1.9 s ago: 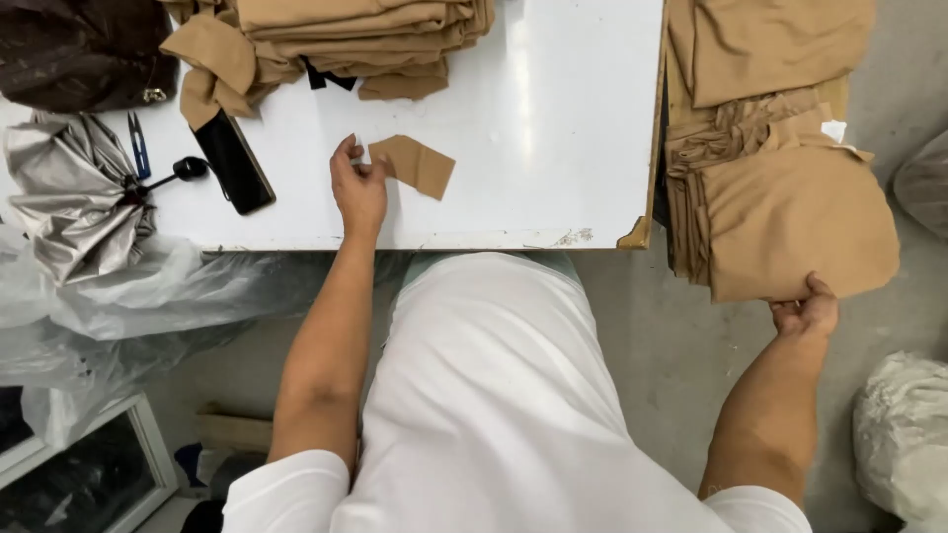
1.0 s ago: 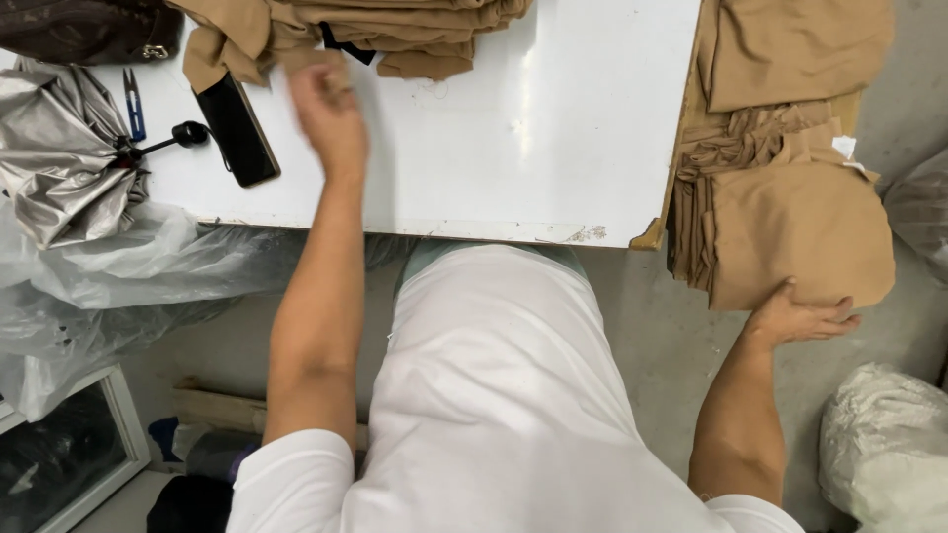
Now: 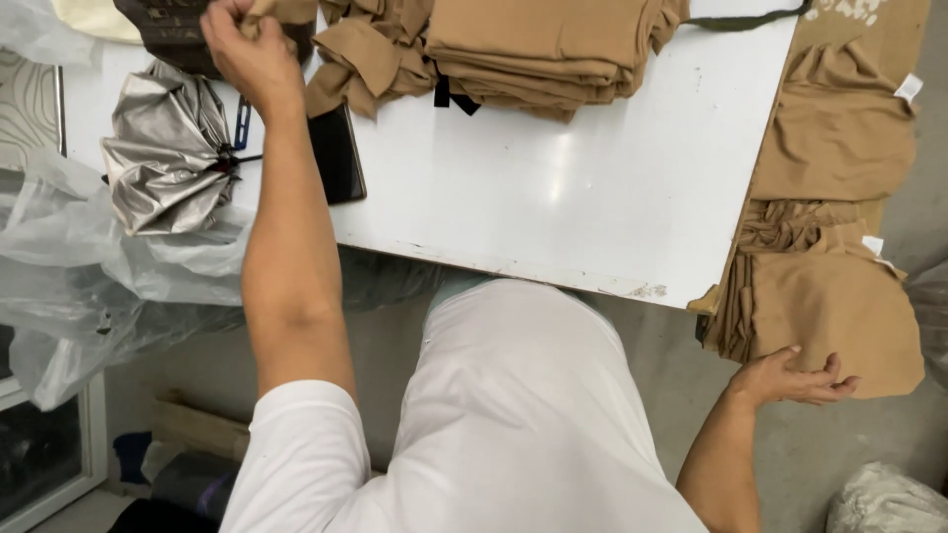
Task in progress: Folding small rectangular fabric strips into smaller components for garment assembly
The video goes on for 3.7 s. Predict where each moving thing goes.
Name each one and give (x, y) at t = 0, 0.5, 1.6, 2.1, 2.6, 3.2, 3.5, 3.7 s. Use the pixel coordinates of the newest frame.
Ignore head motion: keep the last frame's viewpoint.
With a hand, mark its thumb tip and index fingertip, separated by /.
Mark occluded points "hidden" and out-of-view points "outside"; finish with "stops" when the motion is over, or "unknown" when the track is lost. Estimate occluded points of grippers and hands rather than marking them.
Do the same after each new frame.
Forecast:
tan fabric strip: hidden hidden (411, 91) (458, 195) (467, 185) (449, 201) (428, 199) (455, 191)
left hand: (259, 30)/(251, 20) (431, 40)/(426, 13) (387, 103)/(386, 105) (411, 176)/(409, 163) (427, 178)/(443, 160) (426, 181)/(430, 188) (412, 158)/(421, 159) (426, 184)/(425, 189)
right hand: (803, 347)/(841, 354) (688, 325)/(714, 327) (495, 217)/(503, 197) (476, 221)/(498, 196) (498, 210)/(503, 202) (487, 203)/(483, 212) (459, 207)/(457, 221) (502, 191)/(502, 209)

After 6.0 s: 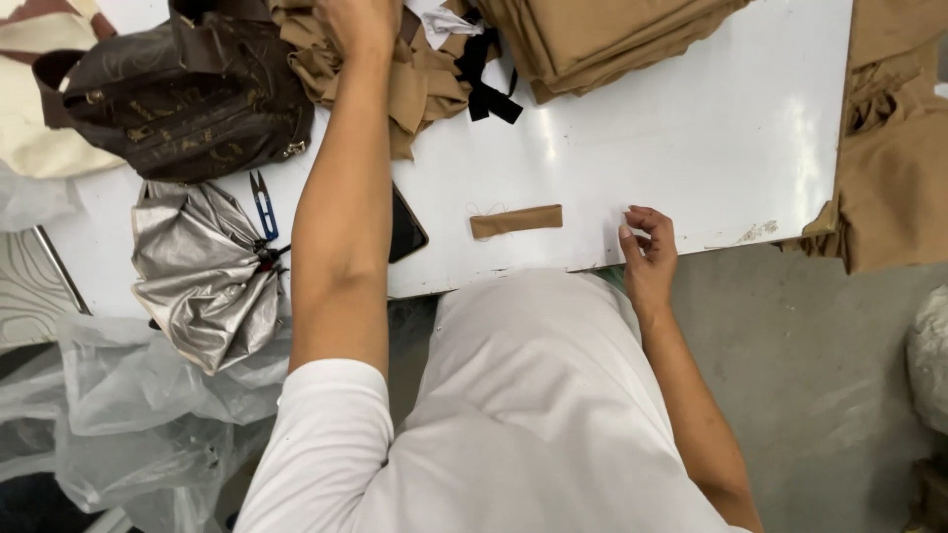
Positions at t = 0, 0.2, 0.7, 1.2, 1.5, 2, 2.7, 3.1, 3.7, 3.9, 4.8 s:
tan fabric strip: hidden (366, 18) (493, 236) (505, 254) (498, 265) (514, 274) (520, 238) (522, 246) (513, 238) (519, 242) (512, 230)
black smartphone: (404, 228) (404, 228) (404, 228) (404, 228) (404, 228) (404, 228) (404, 228) (404, 228) (378, 217) (372, 204) (351, 197)
silver folding umbrella: (206, 271) (206, 271) (206, 271) (206, 271) (206, 271) (206, 271) (206, 271) (206, 271) (206, 271) (206, 271) (132, 279)
left hand: outside (354, 2)/(355, 9) (451, 220)/(458, 225) (456, 210)/(457, 239) (444, 221)/(434, 246) (485, 274)/(477, 268) (488, 239)/(465, 210) (486, 236)/(481, 233) (424, 223)/(379, 225) (409, 216)/(362, 211) (234, 246)/(210, 232)
right hand: (623, 227)/(628, 218) (605, 234)/(603, 222) (537, 248)/(523, 238) (560, 266)/(544, 265) (557, 288)/(556, 272) (549, 269)/(552, 259) (548, 235)/(554, 215) (562, 226)/(557, 221) (550, 241)/(557, 230) (558, 241)/(563, 229) (549, 232)/(555, 218)

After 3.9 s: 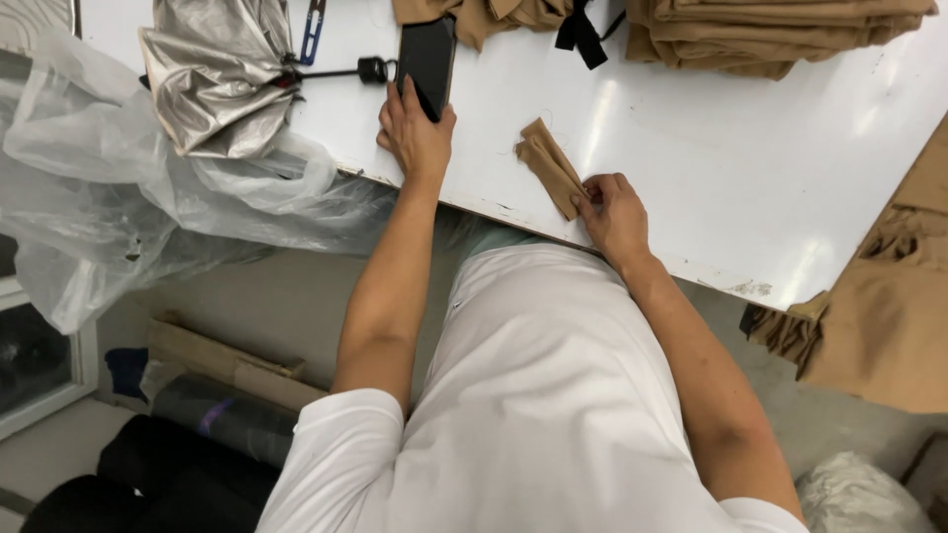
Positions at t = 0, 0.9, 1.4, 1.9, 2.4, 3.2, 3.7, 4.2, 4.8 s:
tan fabric strip: (557, 163) (556, 152) (537, 154) (484, 150) (515, 155) (521, 155) (383, 122) (337, 72) (339, 81)
tan fabric strip: (544, 176) (549, 171) (533, 175) (486, 169) (517, 174) (513, 172) (380, 142) (339, 94) (338, 106)
silver folding umbrella: (219, 74) (165, 17) (135, 12) (170, 35) stops
left hand: (451, 109)/(410, 79) (267, 49)/(251, 21) (277, 34)/(253, 7) (428, 154)/(441, 140) (483, 174)/(469, 167) (484, 159)/(494, 131) (350, 152)/(377, 119) (304, 77)/(309, 55) outside
right hand: (577, 198)/(587, 192) (573, 187)/(584, 179) (551, 179)/(560, 172) (504, 168)/(522, 143) (550, 178)/(568, 171) (535, 167)/(561, 141) (577, 187)/(595, 171) (584, 192)/(597, 172) (585, 194)/(592, 180)

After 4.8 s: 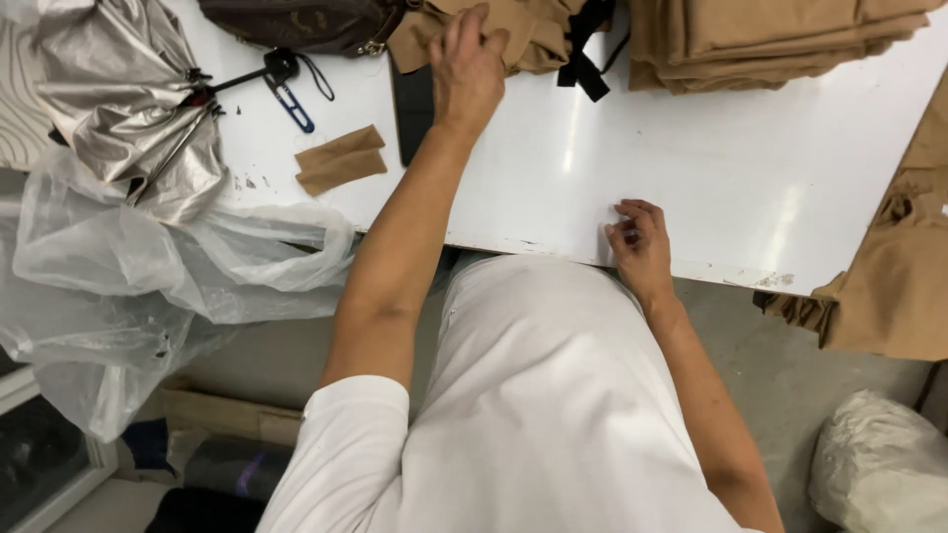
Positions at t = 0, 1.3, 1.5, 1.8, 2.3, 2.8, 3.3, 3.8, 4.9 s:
tan fabric strip: hidden (599, 201) (639, 247) (644, 226) (659, 227) (655, 245) (617, 244) (588, 230) (373, 189)
left hand: (496, 54)/(504, 30) (613, 205)/(606, 202) (663, 220)/(655, 228) (644, 211)/(652, 207) (619, 212)/(629, 220) (629, 228)/(634, 220) (592, 237)/(591, 222) (558, 224)/(544, 207) (367, 190)/(350, 183)
right hand: (611, 228)/(614, 211) (620, 226)/(620, 197) (653, 234)/(640, 227) (673, 233)/(656, 225) (722, 242)/(710, 238) (701, 266)/(690, 249) (665, 244)/(655, 224) (628, 228)/(631, 208) (623, 230)/(632, 222)

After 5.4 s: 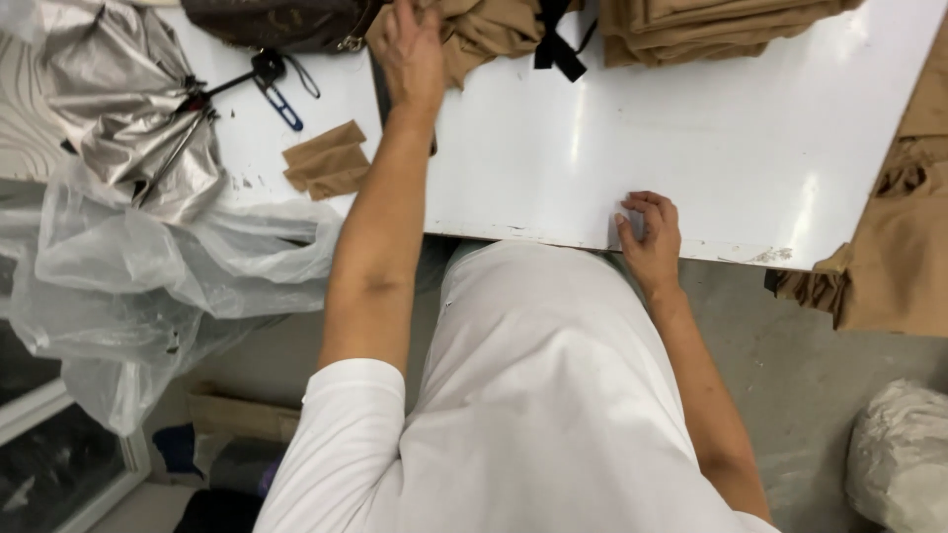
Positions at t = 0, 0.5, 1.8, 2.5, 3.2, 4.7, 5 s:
tan fabric strip: hidden (517, 116) (594, 206) (589, 190) (609, 214) (615, 231) (618, 223)
left hand: (418, 33)/(428, 6) (495, 101)/(481, 127) (602, 222)/(589, 206) (596, 198)/(589, 214) (570, 199)/(582, 181) (553, 185)/(560, 201) (557, 197)/(562, 192)
right hand: (621, 215)/(626, 204) (637, 221)/(616, 196) (624, 210)/(606, 192) (596, 217)/(602, 204) (654, 200)/(667, 187) (682, 237)/(669, 249) (706, 233)/(688, 243)

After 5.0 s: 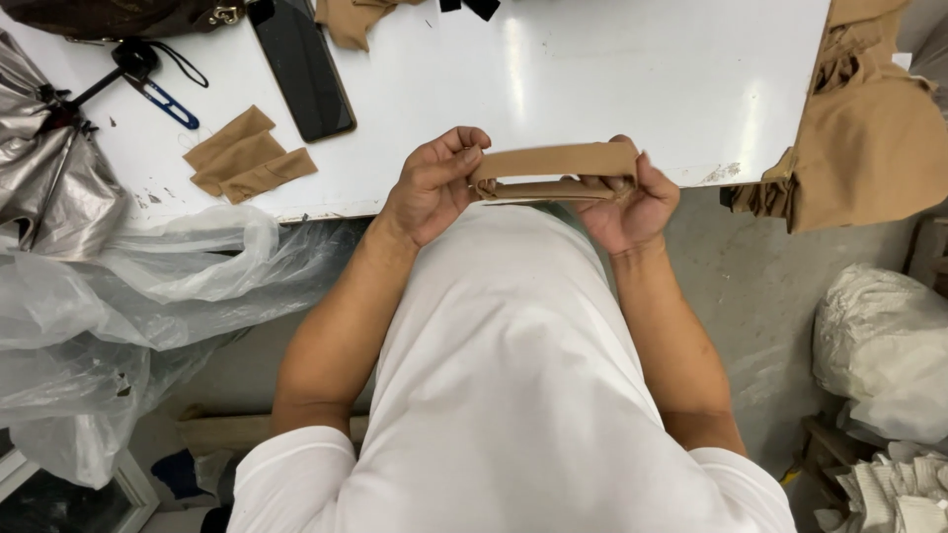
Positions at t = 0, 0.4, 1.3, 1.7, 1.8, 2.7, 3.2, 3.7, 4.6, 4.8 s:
tan fabric strip: (554, 166) (503, 190) (297, 181) (294, 184) (315, 183) (271, 145) stops
crumpled tan fabric piece: hidden hidden hidden hidden hidden outside (472, 119) (513, 113) (570, 78) (577, 75)
tan fabric strip: hidden hidden hidden hidden hidden hidden hidden hidden (417, 42) (467, 65)
left hand: (481, 149)/(486, 142) (452, 179)/(445, 157) (255, 202)/(250, 181) (259, 156)/(207, 144) (276, 146)/(215, 138) (347, 12)/(331, 9) (427, 55)/(433, 64) (478, 109)/(469, 99) (444, 82)/(423, 77) (457, 74)/(456, 72)
right hand: (643, 160)/(628, 174) (562, 190)/(570, 201) (334, 172)/(326, 152) (383, 154)/(380, 139) (401, 150)/(400, 136) (509, 164)/(512, 153) (541, 124)/(516, 89) (556, 123)/(561, 90) (595, 99)/(594, 92) (583, 105)/(581, 98)

